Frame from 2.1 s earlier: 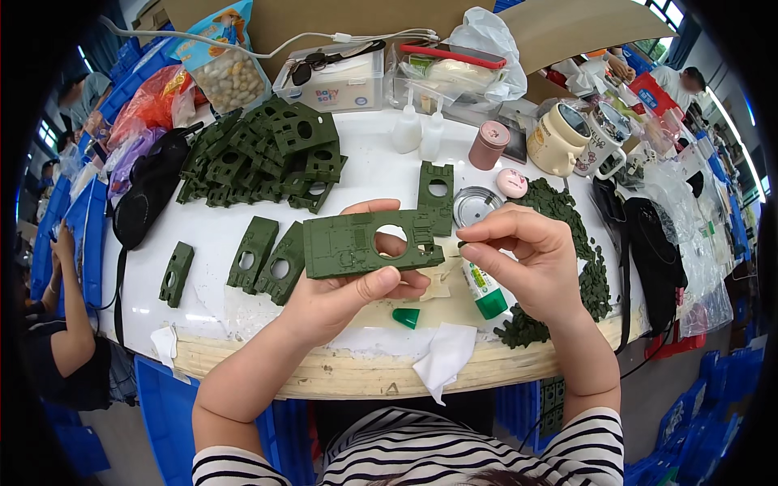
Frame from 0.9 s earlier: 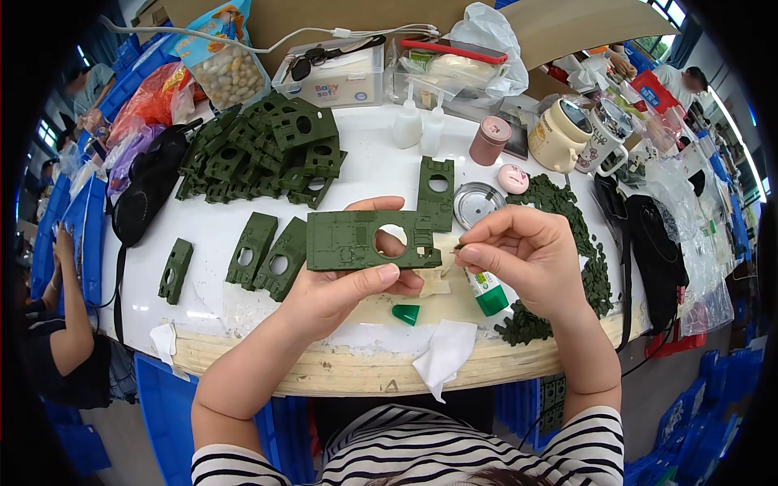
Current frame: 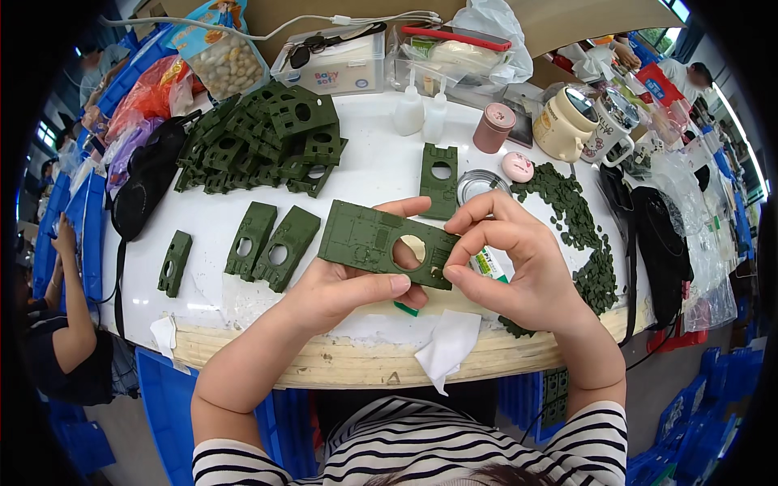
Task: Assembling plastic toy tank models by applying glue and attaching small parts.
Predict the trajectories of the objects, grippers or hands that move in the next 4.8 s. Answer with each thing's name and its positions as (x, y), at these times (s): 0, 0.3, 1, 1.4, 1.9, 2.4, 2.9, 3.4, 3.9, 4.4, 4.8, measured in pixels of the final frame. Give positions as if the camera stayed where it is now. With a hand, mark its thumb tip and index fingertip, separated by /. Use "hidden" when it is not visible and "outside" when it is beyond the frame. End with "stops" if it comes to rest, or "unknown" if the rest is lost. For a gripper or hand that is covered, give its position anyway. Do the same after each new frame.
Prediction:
green plastic tank hull: (388, 244) (388, 246) (387, 247) (387, 250) (389, 251) (377, 245) (376, 245) (402, 209) (377, 246) (193, 234) (210, 226)
right hand: (455, 278)/(462, 271) (455, 279)/(462, 272) (453, 278)/(464, 269) (453, 276)/(464, 264) (456, 273)/(465, 258) (446, 294)/(455, 274) (440, 298)/(447, 265) (452, 276)/(466, 248) (410, 323)/(430, 305) outside outside

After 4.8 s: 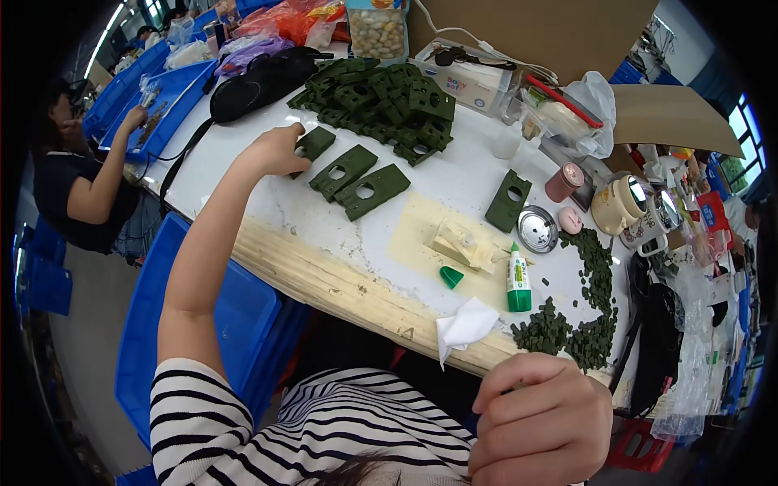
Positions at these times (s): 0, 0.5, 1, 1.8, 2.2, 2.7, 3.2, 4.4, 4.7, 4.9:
green plastic tank hull: (260, 158) (260, 158) (266, 147) (487, 232) (458, 198) (465, 201) (473, 219) (476, 234) (476, 241) (476, 244)
small green plastic hatch: hidden hidden hidden hidden hidden (582, 237) (538, 244) (533, 244) (524, 248) (521, 249)
left hand: (305, 166)/(301, 132) (299, 143)/(285, 113) (263, 171)/(256, 131) (477, 264)/(500, 200) (454, 211)/(473, 176) (463, 219)/(481, 180) (473, 246)/(489, 199) (473, 265)/(495, 214) (473, 272)/(497, 222) (472, 275)/(497, 226)
right hand: outside/(496, 470) outside/(507, 468) outside/(516, 460) (503, 269)/(531, 223) (581, 250)/(581, 244) (586, 243)/(587, 239) (540, 253)/(536, 236) (536, 251)/(533, 236) (531, 253)/(527, 241) (528, 253)/(525, 248)

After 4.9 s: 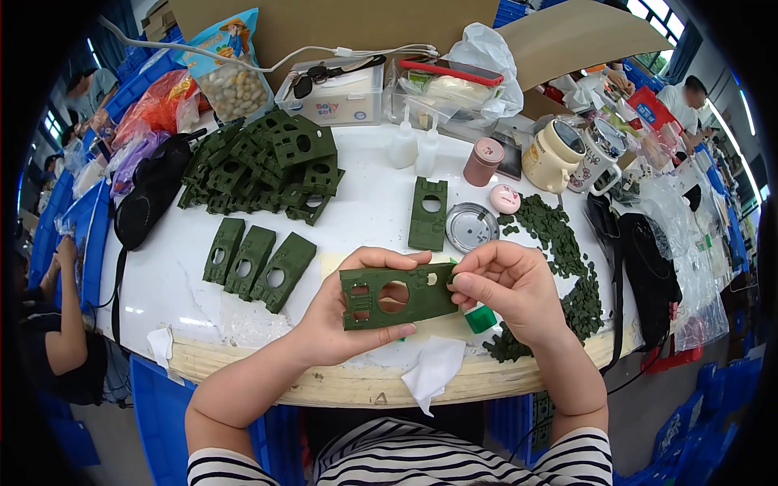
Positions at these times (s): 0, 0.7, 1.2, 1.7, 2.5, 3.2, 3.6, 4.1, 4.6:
green plastic tank hull: (399, 295) (404, 306) (404, 312) (403, 313) (404, 313) (404, 311) (395, 292) stops
small green plastic hatch: (451, 278) (443, 291) (442, 297) (441, 297) (440, 294) hidden hidden hidden hidden
small green plastic part: (501, 281) (501, 281) (501, 281) (501, 281) (501, 281) (501, 281) (501, 281) (500, 281) (503, 248)
left hand: (408, 330)/(412, 268) (415, 338)/(420, 282) (417, 342)/(424, 288) (416, 342)/(424, 287) (417, 343)/(424, 291) (413, 346)/(421, 286) (401, 335)/(402, 261) (397, 335)/(401, 262) (399, 336)/(402, 248)
right hand: (460, 280)/(455, 273) (450, 296)/(452, 290) (449, 305)/(453, 299) (450, 304)/(454, 297) (451, 299)/(462, 292) (454, 301)/(467, 290) (525, 302)/(535, 292) (510, 285)/(516, 280) (504, 258)/(514, 255)

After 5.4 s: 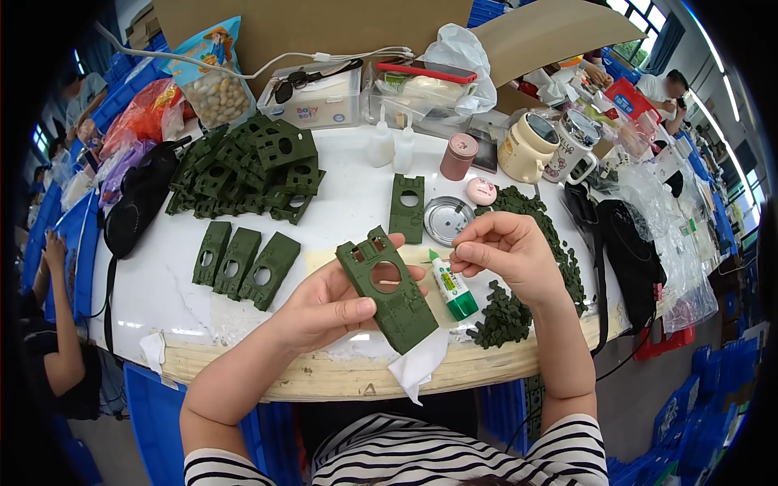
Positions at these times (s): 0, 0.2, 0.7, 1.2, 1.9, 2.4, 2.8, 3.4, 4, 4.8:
green plastic tank hull: (389, 289) (393, 292) (399, 303) (395, 302) (392, 300) (393, 300) (402, 312) (402, 325) (383, 283) (370, 281)
small green plastic part: (456, 247) (445, 241) (400, 278) (393, 285) hidden hidden hidden hidden hidden hidden
left hand: (378, 306)/(399, 241) (382, 303)/(404, 241) (393, 324)/(409, 266) (397, 328)/(412, 266) (398, 329)/(412, 262) (400, 328)/(413, 265) (394, 335)/(414, 276) (384, 341)/(421, 288) (387, 316)/(391, 246) (365, 297)/(388, 238)
right hand: (461, 249)/(454, 242) (452, 245)/(449, 240) (414, 288)/(418, 279) (405, 291)/(415, 286) (401, 290)/(412, 285) (402, 290)/(414, 284) (415, 282)/(434, 273) (426, 293)/(432, 262) (416, 322)/(427, 257) (542, 289)/(547, 283)

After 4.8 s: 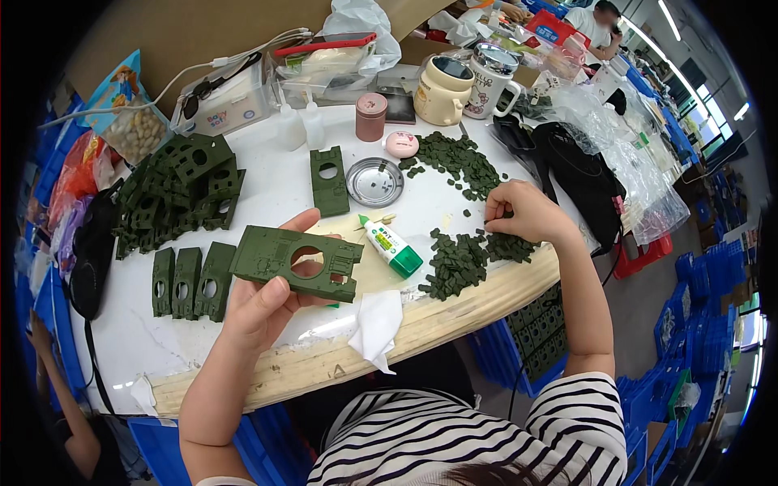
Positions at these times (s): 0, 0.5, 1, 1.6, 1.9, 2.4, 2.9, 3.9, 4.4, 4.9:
green plastic tank hull: (297, 262) (290, 240) (281, 232) (280, 229) (282, 232) (282, 235) (283, 235) (284, 236) (277, 230) (287, 238)
small green plastic part: (483, 231) (423, 176) (345, 209) (337, 237) (332, 257) (330, 260) (330, 260) hidden hidden hidden
left hand: (287, 279)/(309, 216) (263, 240)/(300, 203) (261, 233)/(286, 196) (267, 237)/(281, 194) (275, 242)/(283, 196) (280, 244)/(284, 197) (282, 247)/(283, 198) (283, 247)/(285, 197) (268, 237)/(281, 192) (266, 241)/(299, 202)
right hand: (492, 227)/(497, 220) (435, 180)/(434, 173) (353, 209)/(346, 204) (348, 240)/(349, 231) (345, 259)/(349, 250) (342, 263)/(349, 254) (343, 262)/(349, 252) (344, 262)/(350, 252) (343, 259)/(337, 246) (350, 275)/(328, 265)

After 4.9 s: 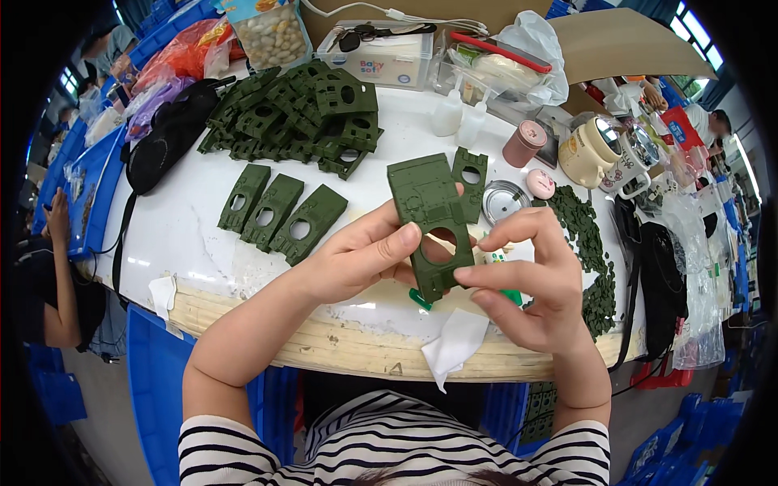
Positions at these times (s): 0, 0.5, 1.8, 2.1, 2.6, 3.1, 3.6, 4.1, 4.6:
green plastic tank hull: (244, 197) (244, 197) (244, 197) (244, 197) (244, 197) (251, 185) (254, 192) (254, 197) (159, 243)
green plastic tank hull: (432, 226) (440, 241) (405, 258) (195, 193) (220, 195) (217, 193) (223, 197) (223, 195) (138, 250)
green plastic tank hull: (272, 210) (272, 210) (272, 210) (272, 210) (272, 210) (278, 202) (280, 208) (278, 208) (178, 255)
green plastic tank hull: (308, 224) (308, 224) (308, 224) (308, 224) (308, 224) (309, 224) (308, 231) (299, 234) (201, 289)
left hand: (414, 220)/(444, 193) (418, 230)/(455, 217) (385, 290)/(371, 245) (203, 211)/(186, 201) (220, 199)/(212, 198) (291, 212)/(250, 193) (301, 231)/(262, 212) (298, 231)/(252, 235) (195, 287)/(170, 296)
right hand: (476, 291)/(470, 275) (488, 260)/(482, 247) (508, 236)/(493, 213) (524, 216)/(511, 213) (512, 223)/(503, 224) (506, 228)/(499, 228) (500, 229)/(493, 232) (468, 276)/(465, 275) (415, 338)/(419, 335)

